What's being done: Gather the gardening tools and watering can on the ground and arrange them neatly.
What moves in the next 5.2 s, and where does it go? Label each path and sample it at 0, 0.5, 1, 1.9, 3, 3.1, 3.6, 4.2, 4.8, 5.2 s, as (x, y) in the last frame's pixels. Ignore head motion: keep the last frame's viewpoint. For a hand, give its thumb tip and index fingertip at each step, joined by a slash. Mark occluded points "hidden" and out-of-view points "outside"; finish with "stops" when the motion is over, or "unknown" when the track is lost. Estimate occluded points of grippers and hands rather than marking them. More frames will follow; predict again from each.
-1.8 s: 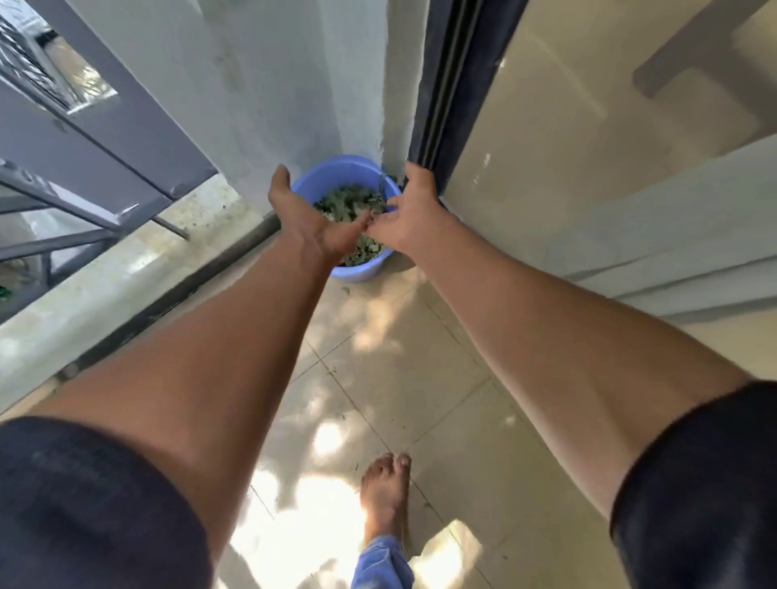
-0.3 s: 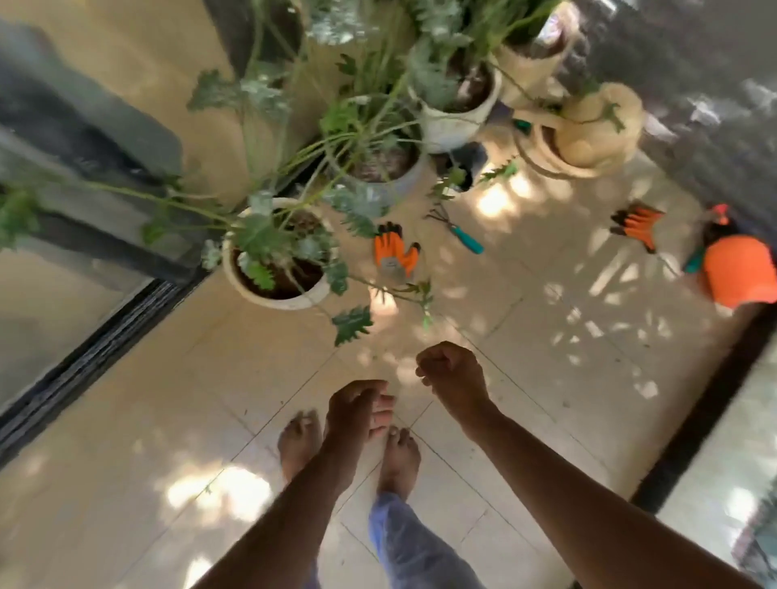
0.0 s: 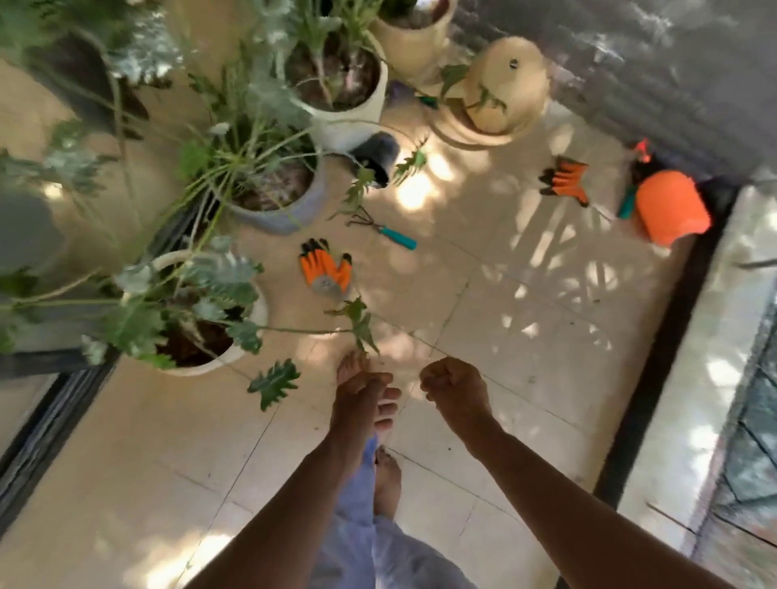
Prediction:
beige watering can: (500, 91) (500, 91) (500, 91) (500, 91) (501, 81) (500, 80) (505, 127) (512, 134) stops
teal-handled trowel: (429, 101) (429, 101) (429, 101) (429, 101) (429, 101) (429, 101) (429, 101) (429, 101) (429, 101) (452, 104)
left hand: (387, 382)/(395, 386) (439, 280)/(444, 287) (561, 207)/(558, 216) (620, 151)/(614, 164) (475, 111)/(463, 114) (486, 101)/(477, 104) (486, 121)/(477, 145) (483, 79)/(480, 88) (462, 98)/(456, 102) (450, 105)/(446, 106)
right hand: (428, 378)/(423, 381) (481, 272)/(477, 275) (597, 217)/(594, 218) (636, 185)/(632, 183) (530, 55)/(537, 47) (521, 47)/(522, 44) (518, 81)/(517, 93) (513, 83)/(514, 91) (491, 84)/(485, 79) (481, 91)/(477, 88)

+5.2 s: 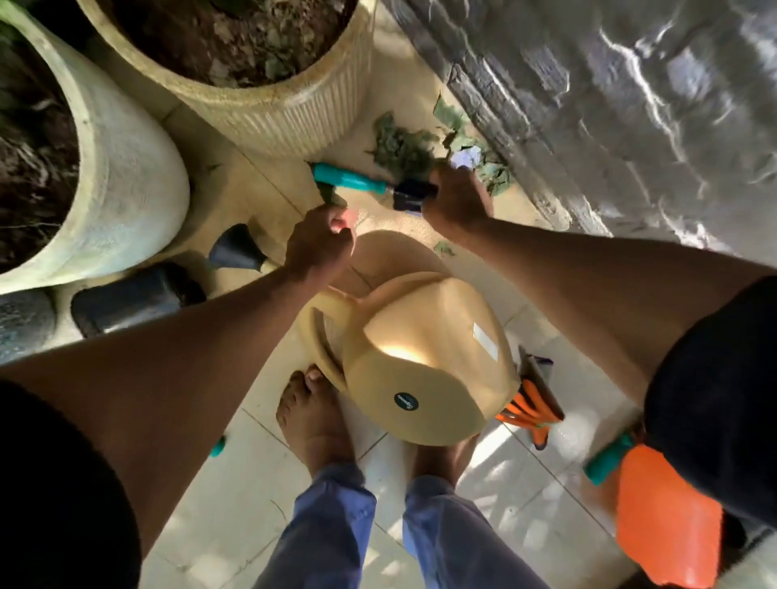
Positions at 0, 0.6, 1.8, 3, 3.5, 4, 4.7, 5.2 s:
teal-handled trowel: (382, 188) (365, 217) (334, 195) stops
bunch of dry leaves with paper scrap: (476, 164) (476, 164) (476, 164) (450, 187) (382, 224) (377, 231) (370, 223) (364, 242)
left hand: (345, 225)/(349, 211) (359, 233)/(350, 224) (319, 197)/(352, 200) (378, 204)/(401, 220) (371, 187)/(396, 203) (375, 212)/(385, 215) (369, 204)/(386, 197) (358, 219)/(370, 215)
right hand: (431, 200)/(432, 183) (410, 219)/(401, 198) (353, 228)/(346, 220) (443, 199)/(439, 176) (390, 228)/(384, 213) (395, 246)/(369, 203) (371, 233)/(364, 163) (450, 273)/(443, 223)

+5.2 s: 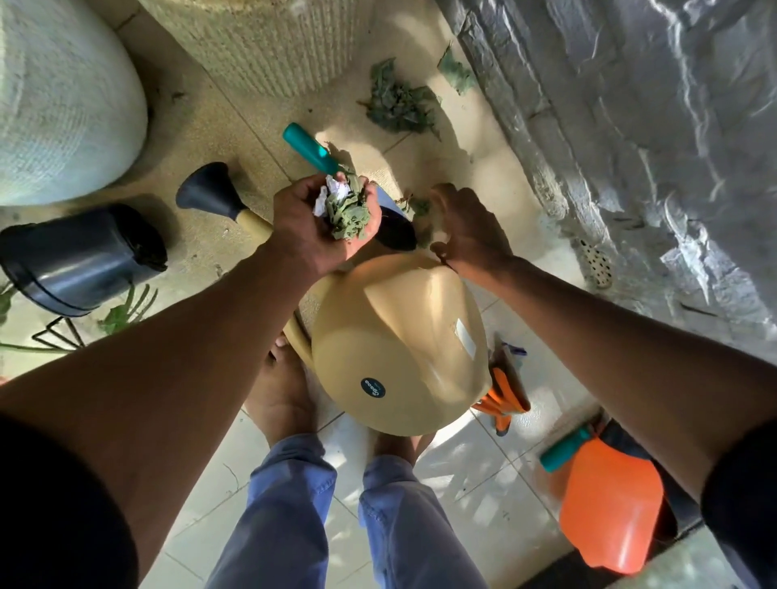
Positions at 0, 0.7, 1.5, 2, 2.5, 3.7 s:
bunch of dry leaves with paper scrap: (345, 206) (331, 213) (347, 198) (348, 180) (322, 186) (314, 208)
left hand: (341, 179)/(354, 176) (334, 185)/(346, 184) (351, 171)/(364, 177) (340, 158)/(352, 151) (320, 159)/(336, 160) (302, 167)/(332, 166)
right hand: (434, 251)/(435, 197) (419, 226)/(406, 213) (364, 207)/(351, 199) (406, 141)/(402, 104) (377, 119)/(374, 72) (428, 147)/(419, 127)

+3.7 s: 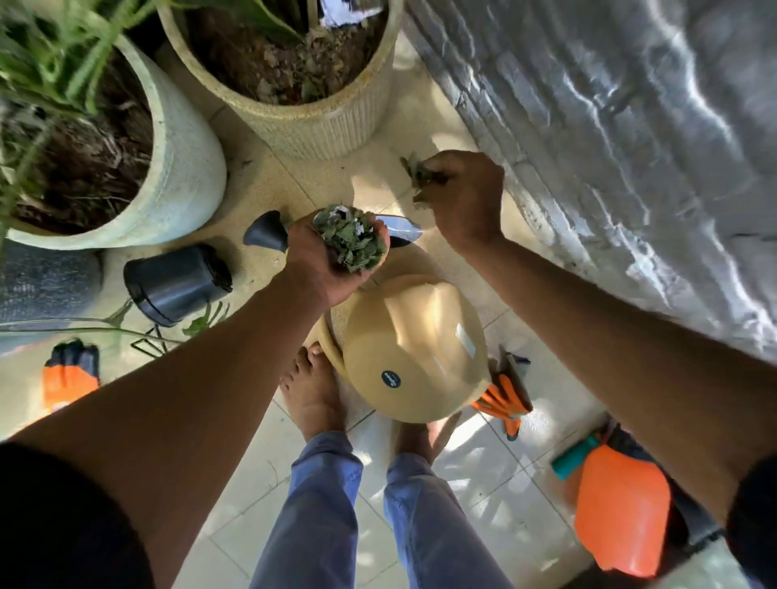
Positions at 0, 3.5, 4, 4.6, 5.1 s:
bunch of dry leaves with paper scrap: (348, 238) (623, 561) (621, 571) (637, 568) (644, 564)
small black plastic pot: (692, 516) (694, 520) (678, 496) stops
left hand: (339, 212)/(359, 211) (630, 534)/(650, 565) (628, 544)/(643, 572) (647, 550)/(658, 570) (652, 531)/(668, 565)
right hand: (428, 194)/(421, 180) (673, 562)/(690, 553) (629, 565)/(631, 527) (653, 528)/(655, 501) outside

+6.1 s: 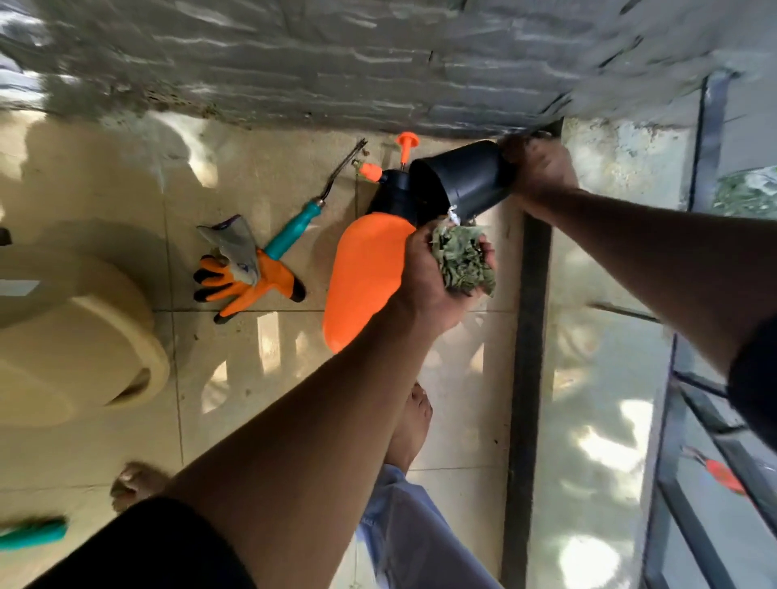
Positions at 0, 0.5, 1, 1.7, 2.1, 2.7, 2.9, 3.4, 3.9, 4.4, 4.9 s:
bunch of dry leaves with paper scrap: (461, 256) (466, 252) (439, 262) (256, 391) (177, 556) outside outside outside outside outside outside
left hand: (452, 233)/(473, 239) (453, 226)/(467, 232) (431, 233)/(453, 236) (68, 524)/(137, 491) outside unknown
right hand: (512, 162)/(506, 167) (510, 152)/(508, 164) (528, 160)/(508, 171) outside outside outside outside outside outside outside outside

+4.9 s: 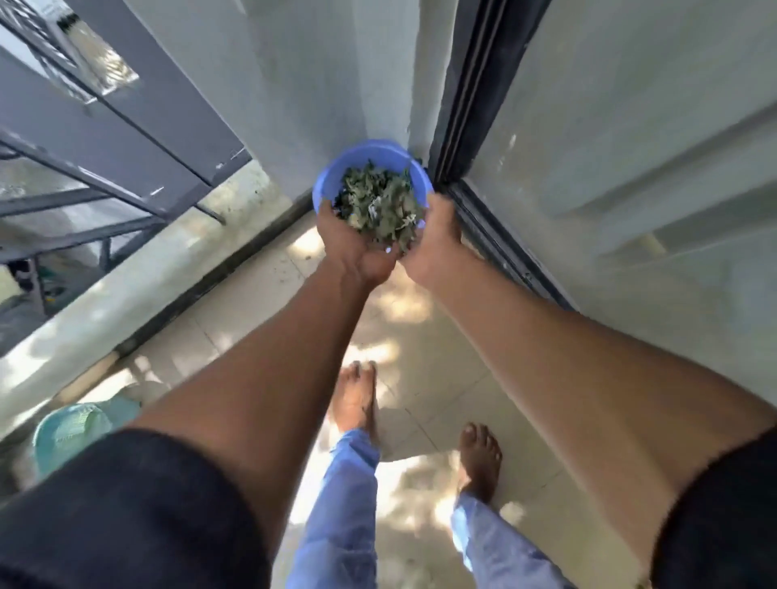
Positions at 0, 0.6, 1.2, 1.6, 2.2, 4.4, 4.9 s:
bunch of dry leaves with paper scrap: (388, 214) (378, 202) (378, 202) hidden hidden hidden hidden
left hand: (341, 190)/(382, 192) (399, 226)/(416, 229) outside outside outside outside outside
right hand: (416, 190)/(406, 202) (415, 228)/(402, 222) outside outside outside outside outside

